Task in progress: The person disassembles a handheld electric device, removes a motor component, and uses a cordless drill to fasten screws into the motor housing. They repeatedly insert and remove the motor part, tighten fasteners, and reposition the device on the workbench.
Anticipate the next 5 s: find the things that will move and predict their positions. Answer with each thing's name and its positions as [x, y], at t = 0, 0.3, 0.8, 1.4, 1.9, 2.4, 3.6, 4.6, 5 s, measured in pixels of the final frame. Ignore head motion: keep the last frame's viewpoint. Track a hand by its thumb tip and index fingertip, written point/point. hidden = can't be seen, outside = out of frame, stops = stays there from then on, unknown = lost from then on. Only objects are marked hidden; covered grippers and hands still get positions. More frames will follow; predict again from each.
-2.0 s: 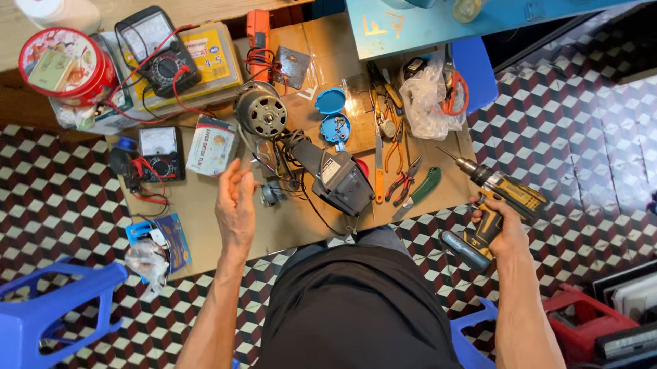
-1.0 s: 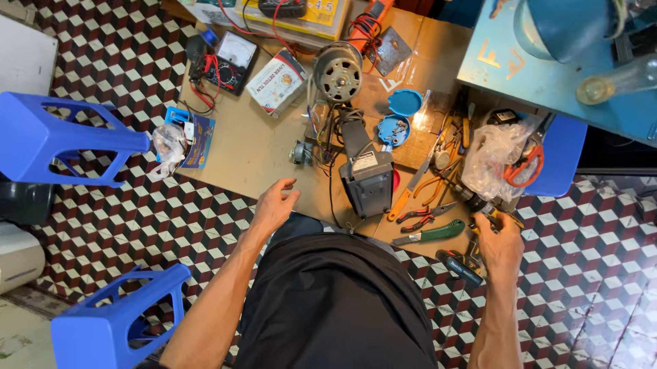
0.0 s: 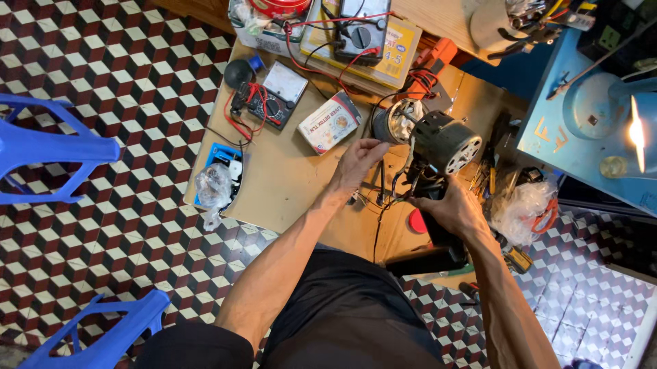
round metal fan motor: [449, 142] [423, 140] [385, 124] [416, 117] [420, 115] [422, 114] [423, 111] [430, 107] [421, 112]
black plastic fan base with wires: [433, 246] [431, 241] [350, 215] [316, 196] [323, 197] [329, 195] stops
left hand: [383, 150]/[378, 144] [402, 160]/[405, 132] [407, 152]/[382, 123] [423, 144]/[399, 102] [413, 144]/[399, 103] [402, 140]/[416, 83] [401, 147]/[425, 89] [404, 145]/[424, 93] [398, 143]/[420, 95]
right hand: [413, 203]/[438, 174] [400, 209]/[402, 173] [361, 186]/[355, 163] [369, 156]/[359, 143] [407, 205]/[412, 188] [417, 146]/[436, 104] [411, 138]/[426, 96] [420, 136]/[445, 85] [388, 177]/[395, 163]

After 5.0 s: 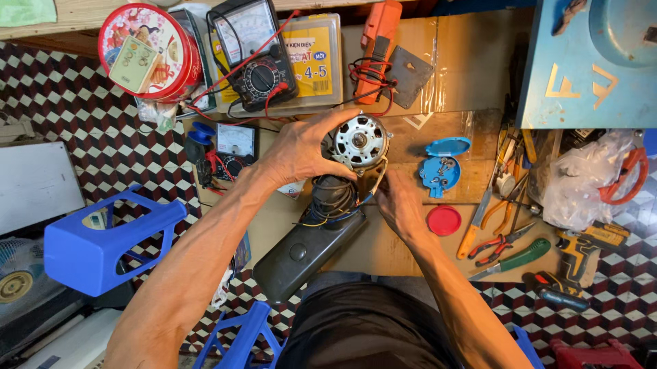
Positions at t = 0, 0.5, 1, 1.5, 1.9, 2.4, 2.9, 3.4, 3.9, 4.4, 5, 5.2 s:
round metal fan motor: [358, 141] [359, 140] [359, 140] [367, 139] [369, 139] [374, 137] [371, 136] [372, 138] [364, 139] [325, 214] [368, 277] [403, 233]
black plastic fan base with wires: [306, 249] [306, 249] [306, 249] [306, 249] [306, 249] [306, 249] [306, 249] [306, 249] [324, 244] [315, 286] [374, 271] [414, 285]
left hand: [351, 181]/[357, 112] [350, 181]/[354, 112] [353, 181]/[358, 110] [363, 178]/[366, 110] [368, 179]/[372, 108] [371, 177]/[378, 107] [370, 176]/[374, 101] [375, 185]/[361, 100] [381, 163]/[355, 107] [352, 237]/[302, 181] [373, 329]/[320, 211] [370, 271]/[373, 199]
right hand: [379, 193]/[381, 175] [380, 181]/[380, 171] [375, 186]/[370, 169] [424, 189]/[422, 189] [376, 163]/[380, 153] [380, 150]/[383, 150] [410, 162]/[410, 160] [385, 173]/[399, 129] [359, 202]/[351, 191] [365, 227]/[356, 207] [425, 235]/[398, 212] [463, 262]/[448, 233]

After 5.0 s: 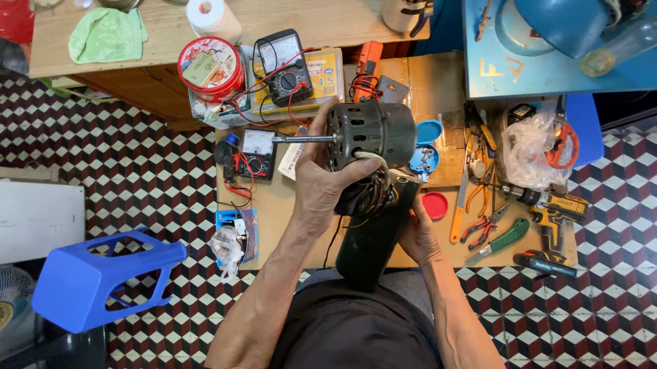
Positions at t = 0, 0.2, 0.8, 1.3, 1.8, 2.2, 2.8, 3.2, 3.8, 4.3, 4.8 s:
round metal fan motor: [372, 135] [394, 133] [398, 153] [428, 159] [350, 162] [329, 141] [343, 121] [348, 114] [362, 124] [354, 130] [354, 130]
black plastic fan base with wires: [376, 231] [412, 244] [492, 245] [505, 255] [433, 251] [404, 241] [396, 231] [397, 233] [393, 233] [380, 233] [380, 233]
left hand: [378, 166]/[337, 98] [372, 156]/[371, 121] [364, 146]/[409, 140] [403, 156]/[420, 159] [322, 167]/[333, 165] [289, 165]/[294, 149] [310, 126]/[314, 112] [341, 109]/[340, 101] [358, 118]/[359, 111] [331, 168]/[330, 168] [352, 186]/[361, 186]
right hand: [417, 199]/[393, 190] [452, 221]/[437, 207] [477, 244]/[543, 207] [506, 242]/[542, 218] [449, 223]/[439, 216] [421, 209]/[411, 205] [421, 198]/[407, 195] [424, 198]/[406, 197] [420, 197]/[406, 201] [461, 240]/[460, 237] [539, 225]/[559, 223]

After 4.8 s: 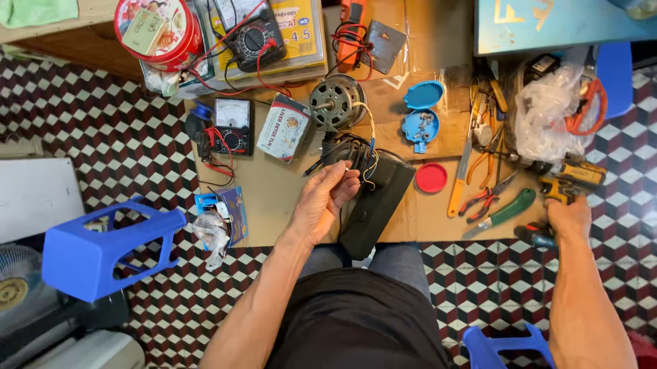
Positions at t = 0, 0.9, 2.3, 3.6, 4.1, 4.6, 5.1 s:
yellow and black cordless drill: [570, 179] [552, 318] [363, 251] [323, 211] [327, 200] [310, 190] [347, 192]
round metal fan motor: [336, 103] [336, 103] [336, 103] [347, 98] [358, 99] stops
small metal screw: [347, 169] [354, 175] [338, 143] hidden hidden hidden hidden
left hand: [336, 168]/[346, 166] [337, 169]/[344, 166] [329, 140]/[342, 138] [346, 140]/[347, 62] [342, 132]/[358, 65] [347, 127]/[359, 68] [337, 147]/[355, 70]
right hand: [545, 194]/[568, 190] [526, 323]/[550, 300] [373, 274]/[356, 251] [327, 229]/[342, 213] [335, 223]/[354, 211] [329, 220]/[341, 205] [367, 229]/[369, 209]

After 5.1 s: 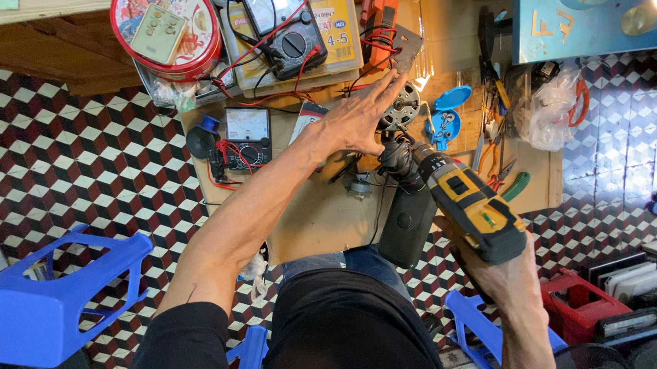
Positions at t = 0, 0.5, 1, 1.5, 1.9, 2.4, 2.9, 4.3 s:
yellow and black cordless drill: [468, 207] [478, 198] [480, 195] [475, 186] [483, 197] [490, 192] [466, 195] [523, 221]
black plastic fan base with wires: [407, 219] [407, 219] [409, 222] [404, 228] [406, 226] [405, 222] [401, 232] [427, 225]
left hand: [376, 152]/[400, 75] [397, 168]/[357, 134] [407, 154]/[394, 150] [405, 153]/[388, 151] [349, 146]/[347, 137] [416, 163]/[406, 149] [409, 154]/[406, 146] [403, 158]/[396, 152]
right hand: [447, 234]/[447, 214] [450, 224]/[455, 204] [445, 213]/[455, 189] [453, 210]/[461, 191] [448, 216]/[456, 194] [448, 210]/[459, 182] [458, 227]/[463, 191] [508, 220]/[504, 199]

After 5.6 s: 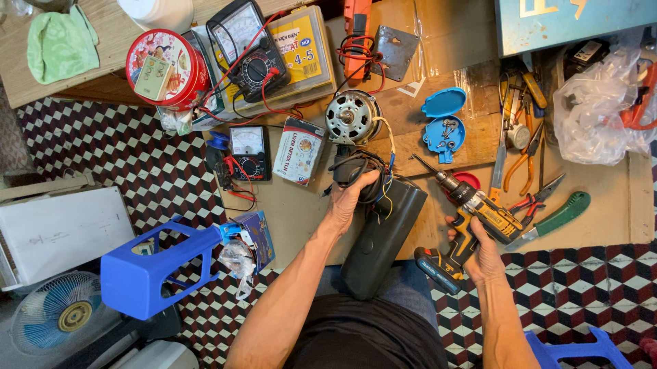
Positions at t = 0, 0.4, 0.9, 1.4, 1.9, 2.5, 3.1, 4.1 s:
black plastic fan base with wires: [382, 236] [387, 233] [394, 226] [384, 230] [346, 239] [355, 226] [377, 226] [333, 224]
small metal screw: [413, 156] [406, 157] [392, 162] [397, 160] hidden hidden hidden hidden
left hand: [373, 176]/[372, 173] [371, 176]/[369, 172] [358, 181]/[358, 172] [369, 179]/[370, 172] [382, 174]/[379, 173] [347, 170]/[340, 151] [342, 154]/[341, 150] [349, 153]/[351, 151]
right hand: [474, 219]/[463, 209] [463, 222]/[455, 215] [451, 225]/[443, 224] [455, 219]/[465, 241] [423, 182]/[437, 161] [360, 141]/[368, 91] [410, 162]/[408, 150] [423, 153]/[423, 149]

